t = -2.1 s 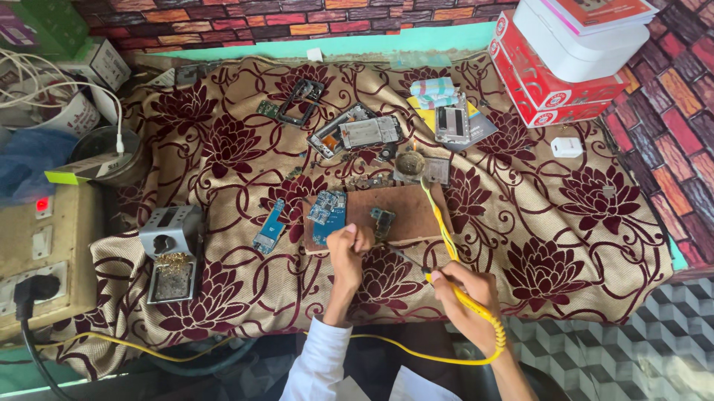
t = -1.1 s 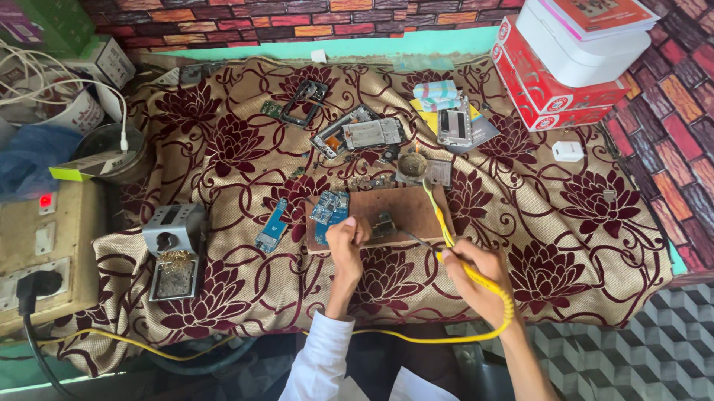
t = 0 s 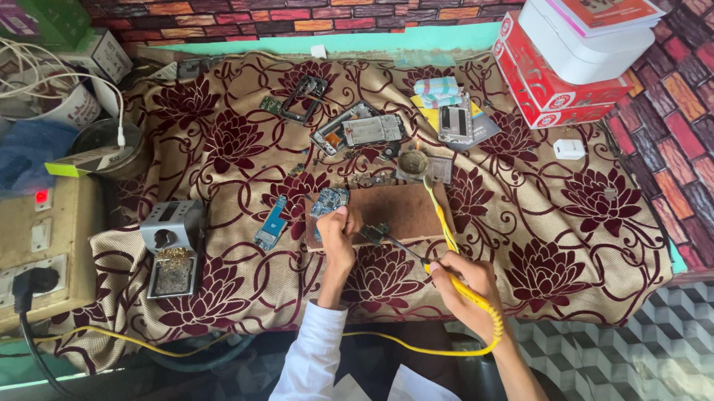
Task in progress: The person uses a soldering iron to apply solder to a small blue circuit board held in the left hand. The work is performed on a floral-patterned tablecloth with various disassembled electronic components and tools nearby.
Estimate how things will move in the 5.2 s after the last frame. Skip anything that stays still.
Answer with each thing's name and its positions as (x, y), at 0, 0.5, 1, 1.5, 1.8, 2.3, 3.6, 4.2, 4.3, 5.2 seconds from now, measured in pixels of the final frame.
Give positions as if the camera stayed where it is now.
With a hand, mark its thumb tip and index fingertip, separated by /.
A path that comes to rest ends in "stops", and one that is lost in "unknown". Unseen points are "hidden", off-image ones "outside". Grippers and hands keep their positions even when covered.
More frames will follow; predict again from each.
left hand: (341, 210)/(344, 234) (355, 202)/(350, 227) (355, 204)/(350, 228) (356, 205)/(350, 229) (357, 205)/(350, 228) (358, 205)/(350, 228) (367, 203)/(362, 227) stops
right hand: (434, 268)/(441, 277) (447, 262)/(450, 270) (440, 262)/(444, 270) (438, 247)/(442, 257) (440, 253)/(447, 262) (436, 253)/(443, 260) (430, 247)/(441, 249) (451, 235)/(454, 250) (453, 239)/(454, 251) (437, 246)/(443, 252)

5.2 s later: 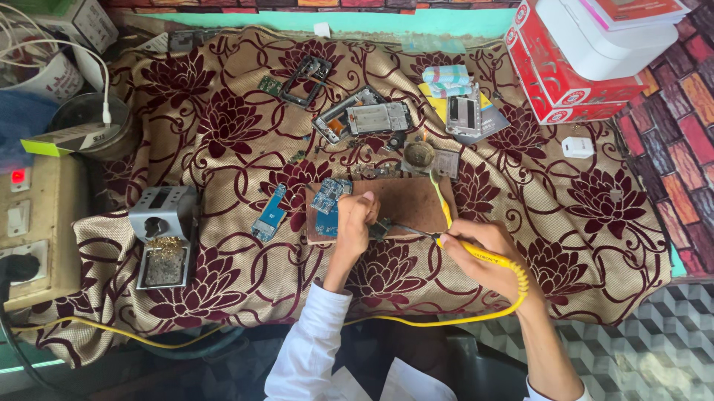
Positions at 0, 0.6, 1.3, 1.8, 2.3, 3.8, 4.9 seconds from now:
right hand: (444, 243)/(450, 249) (443, 240)/(450, 248) (449, 227)/(457, 244) (455, 223)/(461, 243) (442, 239)/(450, 247) (455, 223)/(455, 240) (453, 259)/(451, 245)

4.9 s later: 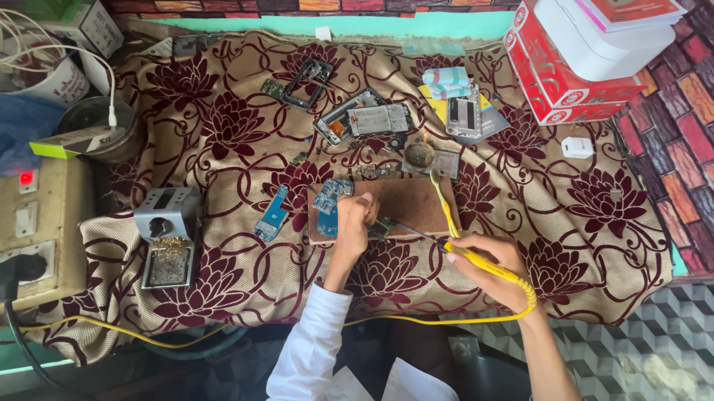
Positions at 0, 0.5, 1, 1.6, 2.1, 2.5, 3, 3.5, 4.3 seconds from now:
right hand: (453, 260)/(451, 247) (450, 266)/(452, 249) (463, 252)/(458, 240) (451, 253)/(456, 253) (446, 252)/(453, 260) (444, 255)/(451, 262) (447, 247)/(457, 262) (446, 246)/(454, 258) (439, 231)/(453, 241)

